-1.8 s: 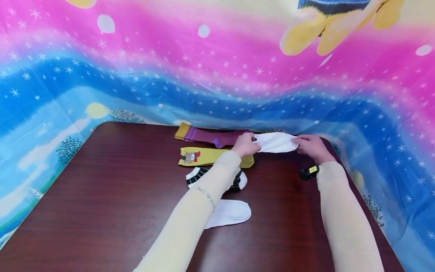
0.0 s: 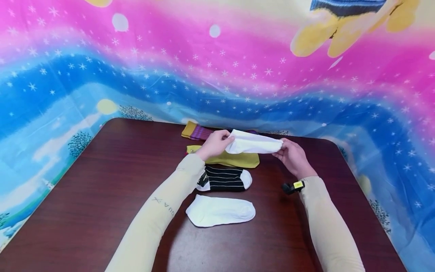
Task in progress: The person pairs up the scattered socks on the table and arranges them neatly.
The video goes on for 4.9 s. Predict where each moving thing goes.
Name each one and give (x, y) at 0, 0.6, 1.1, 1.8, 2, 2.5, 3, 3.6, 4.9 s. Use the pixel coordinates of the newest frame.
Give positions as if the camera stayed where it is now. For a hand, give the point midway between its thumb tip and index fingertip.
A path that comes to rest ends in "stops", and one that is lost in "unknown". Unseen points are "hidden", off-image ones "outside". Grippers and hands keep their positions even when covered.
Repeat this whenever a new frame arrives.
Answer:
white ankle sock: (253, 143) (245, 145) (239, 148) (234, 158) (232, 161) (229, 171) (225, 188) (221, 209) (221, 209)
left hand: (236, 139) (228, 142) (220, 145) (212, 157) (210, 161) (206, 173) (200, 191) (194, 209) (196, 209)
right hand: (282, 146) (276, 144) (270, 146) (265, 155) (265, 159) (265, 167) (259, 184) (253, 204) (251, 209)

